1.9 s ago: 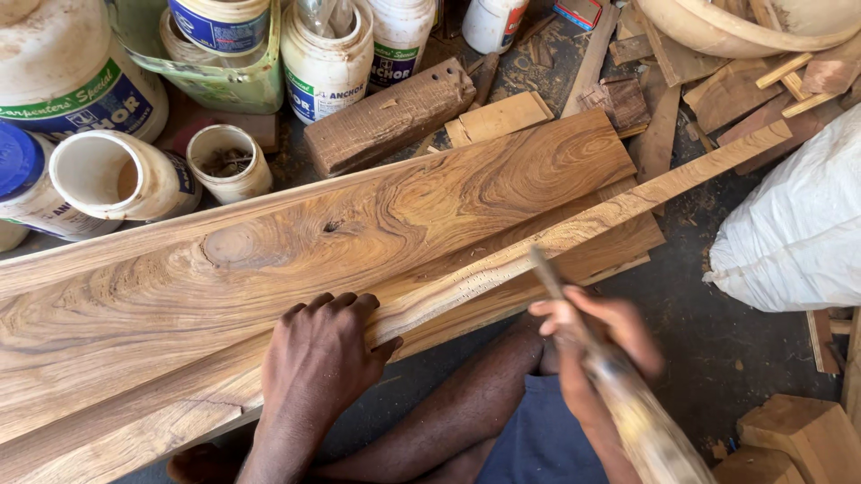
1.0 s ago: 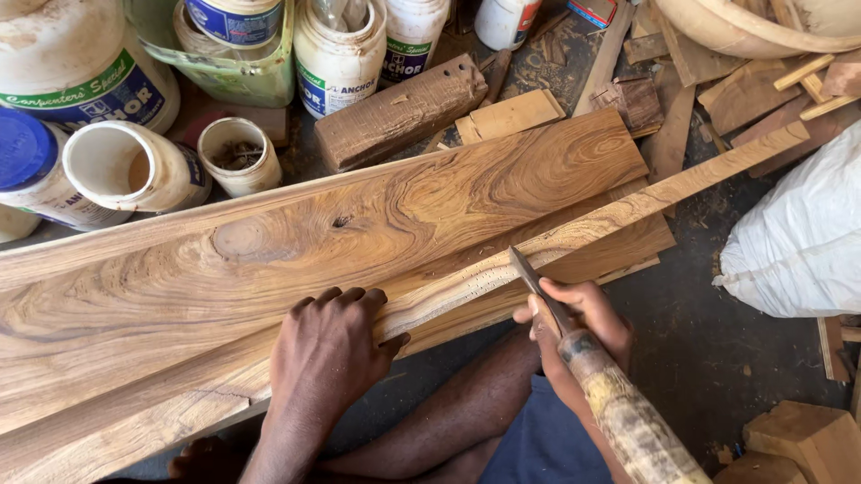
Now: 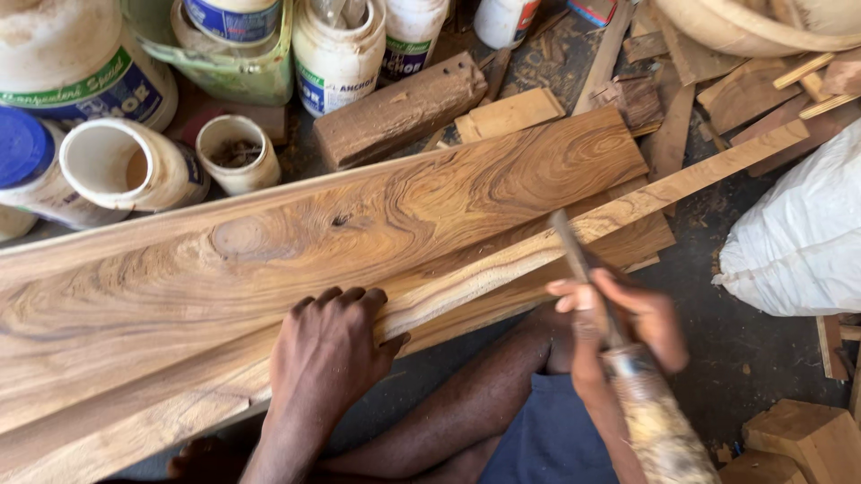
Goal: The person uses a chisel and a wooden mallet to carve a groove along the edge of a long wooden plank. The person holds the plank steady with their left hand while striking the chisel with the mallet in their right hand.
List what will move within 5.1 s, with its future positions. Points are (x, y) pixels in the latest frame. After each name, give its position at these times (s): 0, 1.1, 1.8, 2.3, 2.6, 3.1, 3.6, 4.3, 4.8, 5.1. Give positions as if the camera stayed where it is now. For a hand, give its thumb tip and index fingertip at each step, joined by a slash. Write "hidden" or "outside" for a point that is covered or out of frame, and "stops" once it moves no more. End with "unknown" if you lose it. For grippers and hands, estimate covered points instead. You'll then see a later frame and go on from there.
wooden-handled chisel: (628, 366) (616, 357) (618, 364) (637, 378) (615, 348) (642, 364) (608, 343) (652, 372) (614, 347) (624, 362)
right hand: (584, 269)/(568, 260) (572, 297)/(586, 278) (566, 306)/(575, 290) (583, 305)/(595, 290) (565, 292)/(574, 271) (580, 289)/(595, 270) (554, 292)/(562, 271) (594, 291)/(608, 267) (557, 298)/(565, 275) (586, 298)/(588, 277)

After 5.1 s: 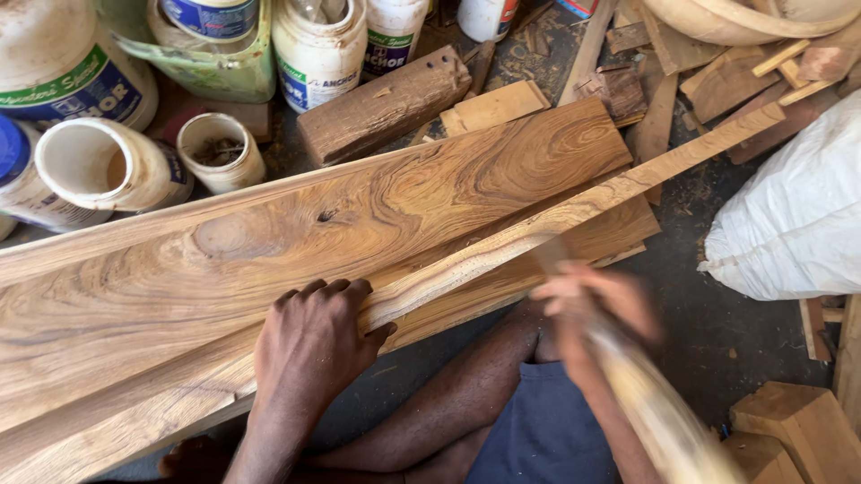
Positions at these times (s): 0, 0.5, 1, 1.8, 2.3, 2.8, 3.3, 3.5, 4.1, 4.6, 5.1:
wooden-handled chisel: (612, 352) (605, 336) (629, 390) (598, 430) (546, 393) (552, 391) (526, 382) (577, 386) (524, 362) (543, 359) (565, 390)
long narrow wooden plank: (424, 285) (422, 284) (433, 283) (420, 296) (403, 310) (408, 300) (409, 302) (407, 301) (407, 299) stops
left hand: (385, 331)/(358, 298) (383, 334)/(356, 300) (400, 331)/(371, 293) (365, 345)/(343, 297) (373, 357)/(347, 291) (364, 352)/(343, 295) (352, 344)/(341, 314) (350, 342)/(339, 316) (364, 344)/(341, 310) (363, 342)/(341, 307) (359, 343)/(344, 301)
right hand: (574, 290)/(575, 269) (555, 289)/(562, 264) (597, 335)/(604, 316) (546, 377)/(559, 368) (488, 336)/(501, 334) (525, 324)/(511, 317) (480, 329)/(489, 316) (511, 323)/(504, 309) (475, 307)/(486, 296) (490, 308)/(501, 292) (518, 332)/(534, 316)

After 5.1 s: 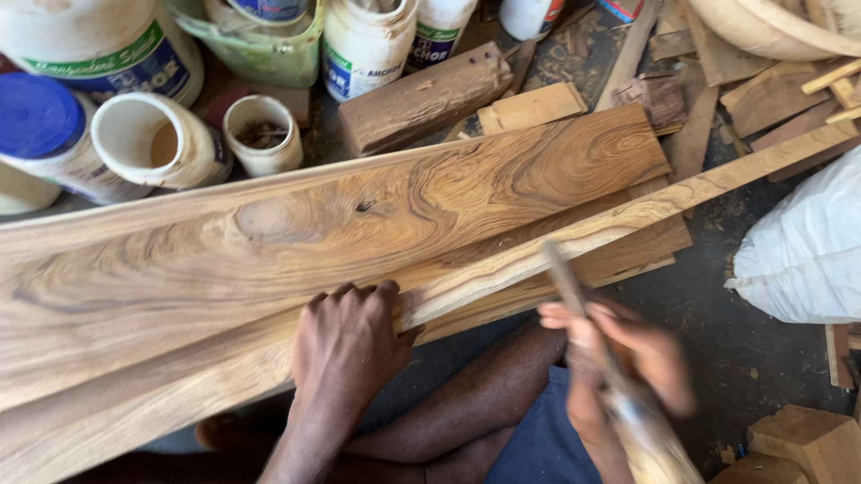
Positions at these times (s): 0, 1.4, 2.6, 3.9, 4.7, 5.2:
wooden-handled chisel: (620, 390) (576, 386) (579, 372) (593, 365) (612, 383) (620, 394)
left hand: (397, 332)/(384, 290) (407, 329)/(382, 288) stops
right hand: (573, 331)/(590, 316) (542, 332)/(556, 312) (527, 315)/(534, 291) (543, 307)/(552, 287) (564, 327)/(577, 304) (572, 328)/(589, 309)

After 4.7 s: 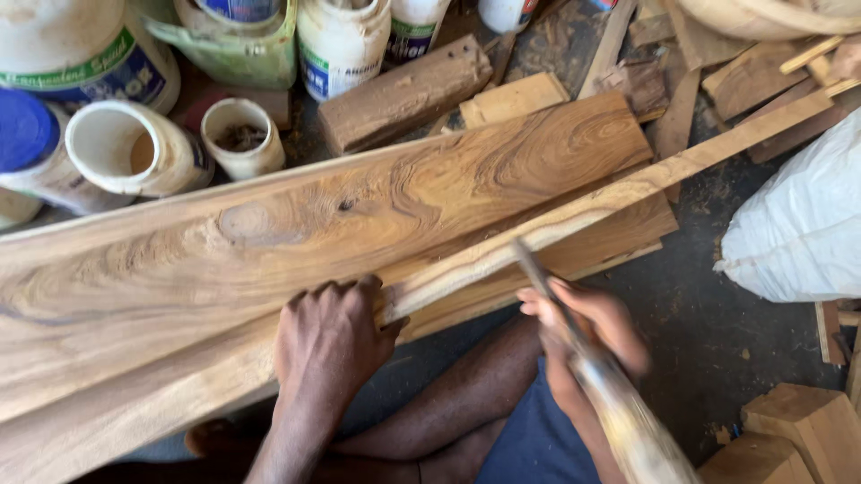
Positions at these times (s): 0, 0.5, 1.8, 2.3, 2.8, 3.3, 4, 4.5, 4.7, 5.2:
wooden-handled chisel: (595, 370) (603, 381) (572, 346) (587, 340) (630, 379) (592, 348) (646, 386) (598, 351) (641, 379) (587, 351)
right hand: (547, 316)/(559, 293) (554, 317)/(571, 297) (525, 306)/(534, 284) (540, 289)/(548, 263) (572, 305)/(590, 282) (537, 302)/(540, 275) (585, 303)/(585, 289) (542, 299)/(548, 276) (587, 310)/(593, 287) (536, 296)/(544, 275)

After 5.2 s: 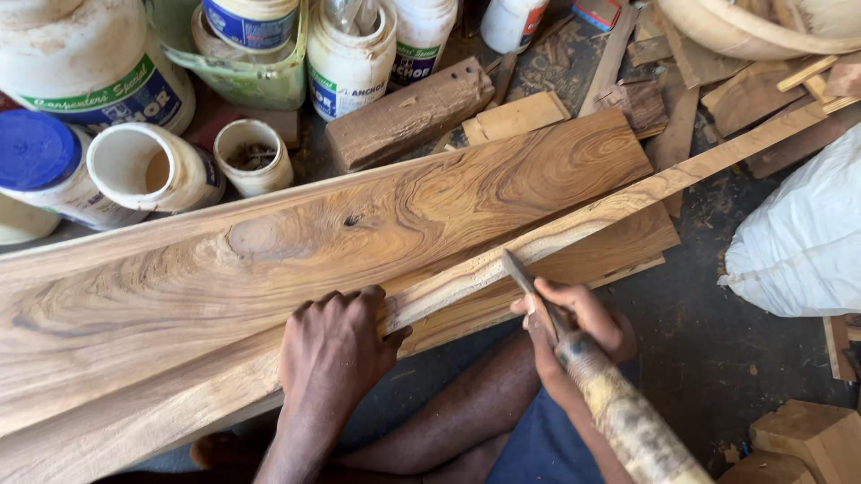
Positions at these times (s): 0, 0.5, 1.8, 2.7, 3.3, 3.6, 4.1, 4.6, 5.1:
wooden-handled chisel: (580, 355) (585, 340) (618, 370) (598, 353) (617, 363) (608, 343) (624, 364) (603, 352) (596, 333)
right hand: (531, 303)/(538, 283) (528, 293)/(535, 270) (573, 305)/(587, 278) (557, 306)/(567, 280) (570, 301)/(579, 276) (557, 299)/(565, 270) (576, 298)/(590, 270) (557, 283)/(553, 263) (550, 292)/(554, 268)

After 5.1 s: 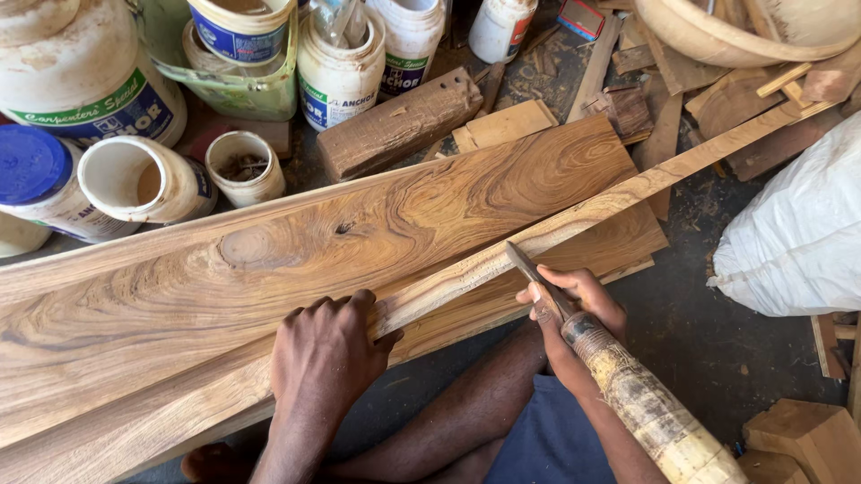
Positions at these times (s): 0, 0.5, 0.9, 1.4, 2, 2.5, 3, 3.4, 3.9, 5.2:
wooden-handled chisel: (587, 336) (605, 357) (599, 350) (621, 383) (567, 438) (565, 440) (572, 422) (550, 395) (552, 393) (534, 379)
long narrow wooden plank: (428, 293) (430, 292) (431, 294) (435, 289) (446, 298) (463, 286) (423, 316) (420, 312) stops
left hand: (394, 337)/(361, 304) (397, 336)/(362, 308) (397, 338)/(362, 306) (404, 337)/(365, 300) (407, 345)/(374, 313) (438, 340)/(410, 291) (389, 390)/(376, 295) (378, 364)/(349, 329) (378, 362)/(358, 326) (361, 350)/(365, 315)
right hand: (540, 296)/(544, 273) (558, 299)/(567, 275) (554, 297)/(560, 275) (577, 324)/(587, 300) (539, 398)/(548, 382) (531, 384)/(539, 367) (521, 367)/(529, 362) (522, 333)/(504, 322) (504, 360)/(511, 338) (482, 337)/(493, 321)

